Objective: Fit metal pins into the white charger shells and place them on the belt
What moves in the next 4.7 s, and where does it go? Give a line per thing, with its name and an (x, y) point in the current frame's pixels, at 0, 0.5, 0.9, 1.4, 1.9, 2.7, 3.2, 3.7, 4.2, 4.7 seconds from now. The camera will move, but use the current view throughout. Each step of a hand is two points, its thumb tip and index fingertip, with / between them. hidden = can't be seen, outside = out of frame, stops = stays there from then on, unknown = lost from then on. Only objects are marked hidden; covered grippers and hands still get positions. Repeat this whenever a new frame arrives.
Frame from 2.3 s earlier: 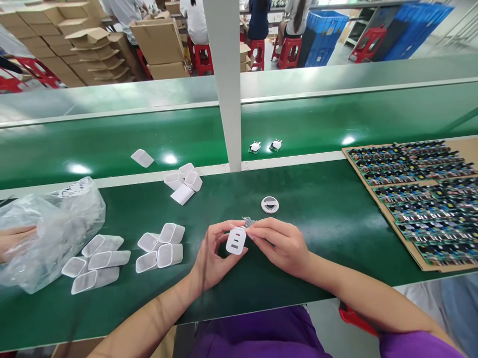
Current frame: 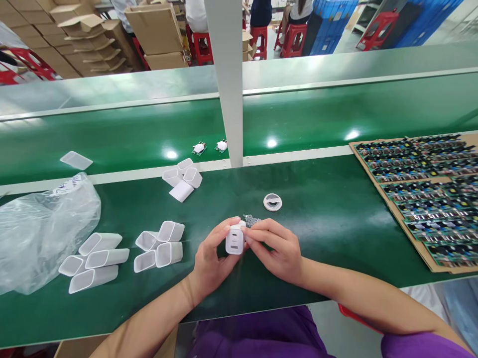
white charger shell: (235, 240) (216, 226) (211, 230) (224, 247) (229, 250) (233, 250) (233, 250) (234, 252) (232, 246) (223, 234)
left hand: (242, 245)/(232, 232) (226, 229)/(218, 211) (220, 227)/(219, 215) (230, 241)/(232, 230) (238, 249)/(238, 238) (240, 242)/(240, 236) (241, 244)/(240, 238) (241, 245)/(241, 239) (235, 238)/(237, 229) (229, 221)/(228, 217)
right hand: (250, 237)/(239, 233) (238, 248)/(225, 218) (237, 263)/(222, 228) (241, 250)/(230, 234) (240, 250)/(237, 247) (243, 245)/(238, 243) (247, 244)/(237, 248) (245, 245)/(239, 247) (255, 228)/(252, 227) (266, 212)/(270, 216)

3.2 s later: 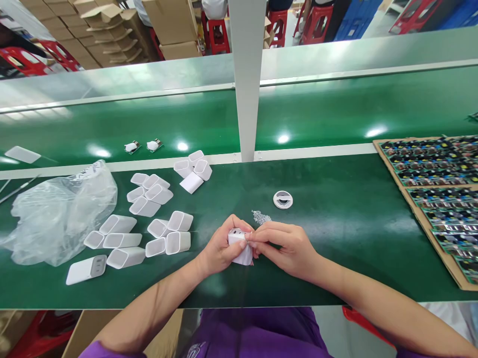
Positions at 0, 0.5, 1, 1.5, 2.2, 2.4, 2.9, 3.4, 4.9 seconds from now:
white charger shell: (240, 246) (242, 247) (239, 241) (231, 228) (231, 228) (231, 228) (243, 230) (243, 233) (238, 227)
left hand: (249, 240)/(248, 234) (249, 241)/(249, 235) (243, 233)/(245, 224) (238, 216)/(237, 212) (236, 218)/(236, 212) (235, 218)/(236, 212) (251, 240)/(249, 215) (255, 246)/(243, 218) (246, 232)/(242, 211)
right hand: (255, 241)/(245, 244) (253, 242)/(247, 243) (264, 225)/(262, 224) (275, 209)/(279, 214) (265, 210)/(264, 216) (267, 208)/(267, 215) (259, 224)/(253, 228) (262, 228)/(253, 229) (256, 228)/(244, 222)

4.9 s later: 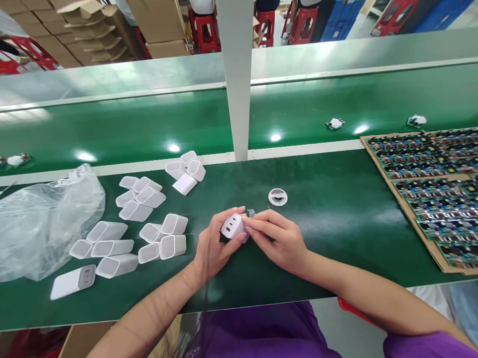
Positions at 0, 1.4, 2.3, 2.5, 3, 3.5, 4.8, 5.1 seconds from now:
white charger shell: (234, 227) (213, 226) (214, 235) (214, 238) (216, 241) (214, 247) (201, 244) (202, 223)
round white cap with dark center: (278, 197) (278, 197) (278, 201) (276, 204) (243, 230) (246, 236) (275, 190) (277, 185)
left hand: (242, 231)/(238, 211) (224, 225)/(228, 214) (222, 218)/(228, 215) (224, 221)/(231, 216) (229, 224)/(234, 219) (225, 231)/(234, 225) (216, 214)/(218, 214) (205, 199)/(222, 197)
right hand: (252, 227)/(240, 221) (252, 260)/(224, 228) (272, 204)/(278, 198) (268, 205)/(268, 198) (236, 227)/(228, 217) (239, 233)/(230, 225) (259, 191)/(255, 184) (220, 226)/(207, 212)

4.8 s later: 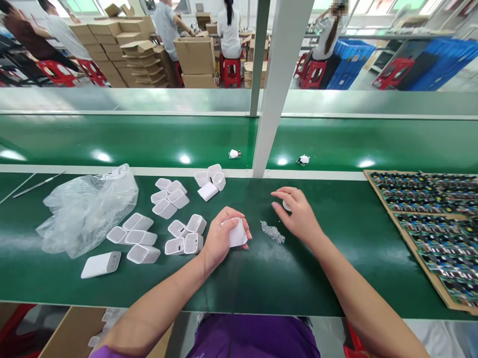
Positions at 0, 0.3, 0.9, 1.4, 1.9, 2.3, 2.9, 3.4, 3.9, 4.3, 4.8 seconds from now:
white charger shell: (236, 233) (234, 218) (184, 205) (176, 212) (215, 172) (227, 161) (166, 161) stops
white charger shell: (219, 181) (219, 181) (219, 181) (219, 181) (219, 181) (219, 181) (219, 181) (225, 183) (231, 188) (245, 219) (242, 225)
left hand: (241, 215)/(240, 217) (231, 203)/(243, 204) (209, 209)/(221, 197) (228, 221)/(222, 207) (230, 207)/(230, 204) (236, 207)/(241, 214) (239, 213)/(241, 228) (242, 209)/(240, 210) (235, 204)/(235, 205) (252, 221)/(247, 209) (254, 228)/(245, 216)
right hand: (275, 203)/(271, 197) (241, 227)/(234, 213) (228, 214)/(213, 198) (232, 221)/(224, 205) (233, 177)/(227, 163) (233, 160)/(224, 152) (245, 219)/(233, 220) (233, 183)/(232, 183) (235, 195)/(228, 182) (277, 215)/(267, 205) (283, 221)/(282, 225)

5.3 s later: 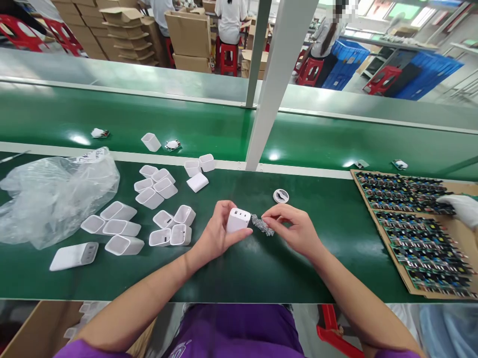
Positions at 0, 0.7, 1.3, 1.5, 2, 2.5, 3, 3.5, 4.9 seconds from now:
white charger shell: (238, 221) (248, 220) (246, 220) (246, 218) (245, 218) (241, 223) (242, 222) (242, 224) (173, 141)
left hand: (250, 229)/(237, 210) (248, 230)/(244, 209) (247, 236)/(239, 212) (248, 233)/(236, 211) (244, 225)/(245, 209) (240, 225)/(243, 213) (241, 227)/(243, 215) (241, 226)/(244, 215) (227, 215)/(234, 197)
right hand: (265, 217)/(262, 221) (260, 217)/(254, 218) (260, 222)/(254, 221) (258, 223)/(252, 222) (254, 220)/(249, 212) (250, 222)/(249, 220) (249, 223)/(248, 223) (251, 223)/(248, 220) (212, 160)/(198, 152)

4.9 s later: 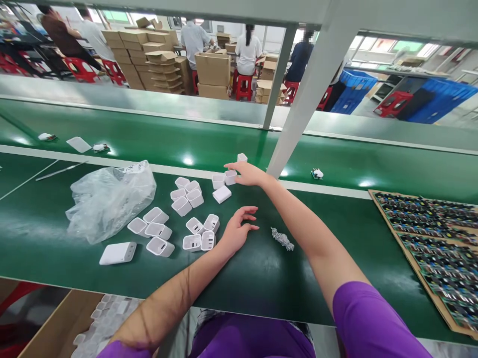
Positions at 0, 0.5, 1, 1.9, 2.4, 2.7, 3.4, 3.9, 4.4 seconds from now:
white charger shell: (231, 177) (247, 205) (248, 210) (261, 224) (260, 224) (263, 227) (262, 237) (262, 240) (259, 237)
left hand: (250, 226)/(257, 210) (252, 209)/(253, 206) (256, 211)/(254, 209) (267, 222)/(268, 220) (266, 222)/(268, 218) (272, 229)/(269, 220) (278, 246)/(265, 234) (278, 251)/(265, 235) (273, 247)/(265, 232)
right hand: (236, 176)/(224, 169) (270, 218)/(265, 208) (276, 227)/(274, 230) (282, 223)/(276, 224) (281, 225)/(276, 224) (286, 223)/(283, 224) (290, 231)/(287, 232) (290, 233)/(286, 233) (282, 240)/(277, 232)

